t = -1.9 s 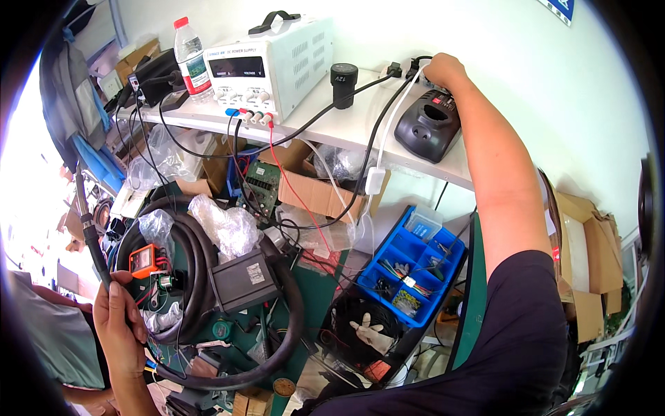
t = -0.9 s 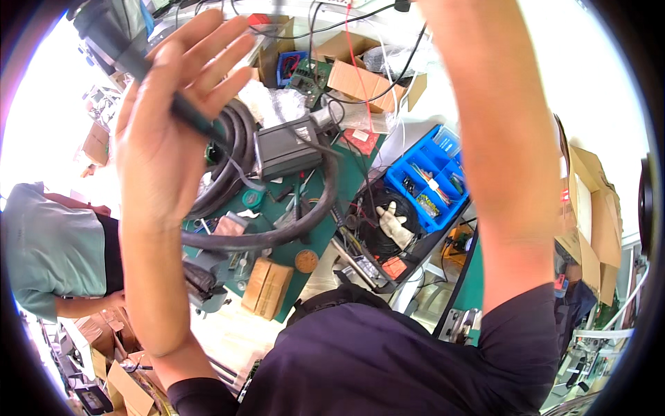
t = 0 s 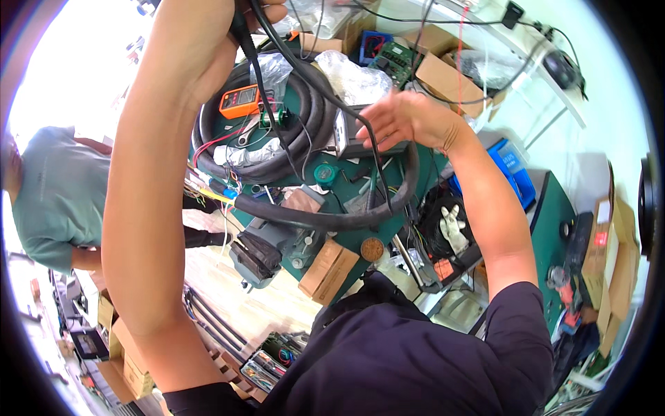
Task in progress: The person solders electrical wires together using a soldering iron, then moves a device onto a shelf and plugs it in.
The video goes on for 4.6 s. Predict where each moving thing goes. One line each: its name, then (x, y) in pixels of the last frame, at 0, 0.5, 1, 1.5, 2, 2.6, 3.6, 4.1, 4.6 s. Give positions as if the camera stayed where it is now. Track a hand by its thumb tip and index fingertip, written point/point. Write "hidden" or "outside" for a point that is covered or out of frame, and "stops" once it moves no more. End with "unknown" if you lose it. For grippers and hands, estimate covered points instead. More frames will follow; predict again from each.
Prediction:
black-handled soldering iron: (241, 31) (211, 38) (148, 43) (237, 52) (184, 56) (204, 52) (168, 82) (205, 110) (288, 173)
black soldering station box: (359, 133) (359, 133) (359, 133) (359, 133) (366, 134) (363, 133) (438, 71) (569, 168) (599, 300)
black power cord with plug: (312, 81) (259, 81) (207, 20) (264, 42) (240, 54) (273, 56) (254, 172) (288, 236) (327, 300)
left hand: outside outside (182, 43)/(204, 55) (263, 57)/(267, 79) (206, 68)/(227, 75) (223, 70)/(245, 76) outside/(169, 27) unknown
right hand: (381, 102)/(365, 121) (304, 146)/(314, 141) (251, 84)/(236, 85) (330, 44)/(307, 43) (390, 154)/(359, 111) (386, 148)/(356, 112) (461, 90)/(460, 43) (586, 219)/(581, 175) (591, 354)/(612, 314)

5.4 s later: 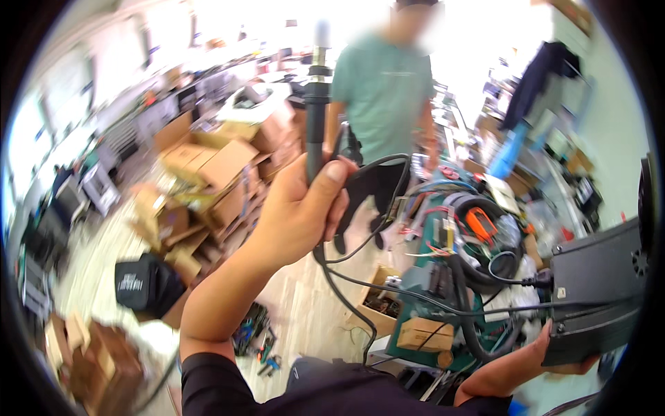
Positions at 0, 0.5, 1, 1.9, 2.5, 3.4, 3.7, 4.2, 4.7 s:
black-handled soldering iron: (316, 116) (104, 209) (79, 321) hidden hidden hidden hidden hidden hidden
black soldering station box: (594, 296) (371, 189) (127, 221) (43, 236) (34, 204) (40, 171) (31, 184) hidden hidden
black power cord with plug: (351, 307) (160, 301) (111, 330) hidden hidden hidden hidden hidden hidden
left hand: (338, 160)/(348, 178) (116, 219)/(129, 221) (48, 277)/(57, 281) unknown
right hand: (597, 354)/(607, 328) (464, 199)/(443, 131) unknown

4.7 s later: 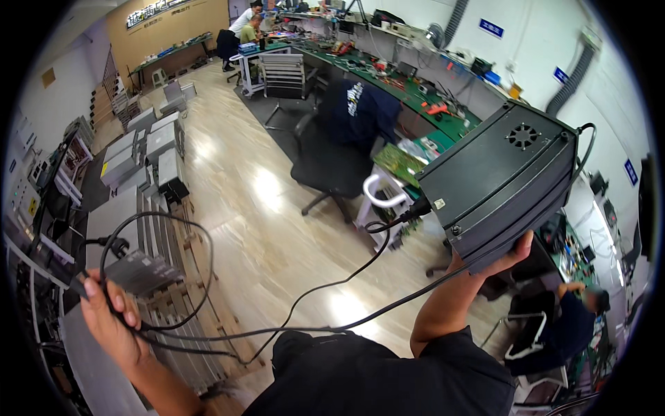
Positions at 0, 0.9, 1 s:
black-handled soldering iron: (57, 266) (216, 24) (218, 22)
black soldering station box: (499, 185) (324, 41) (323, 41)
black power cord with plug: (116, 245) (229, 33) (232, 31)
left hand: (87, 282)/(100, 273) (218, 32)/(223, 35) (222, 30)/(226, 33)
right hand: (528, 242)/(525, 203) (325, 43)/(330, 39) (323, 42)/(328, 39)

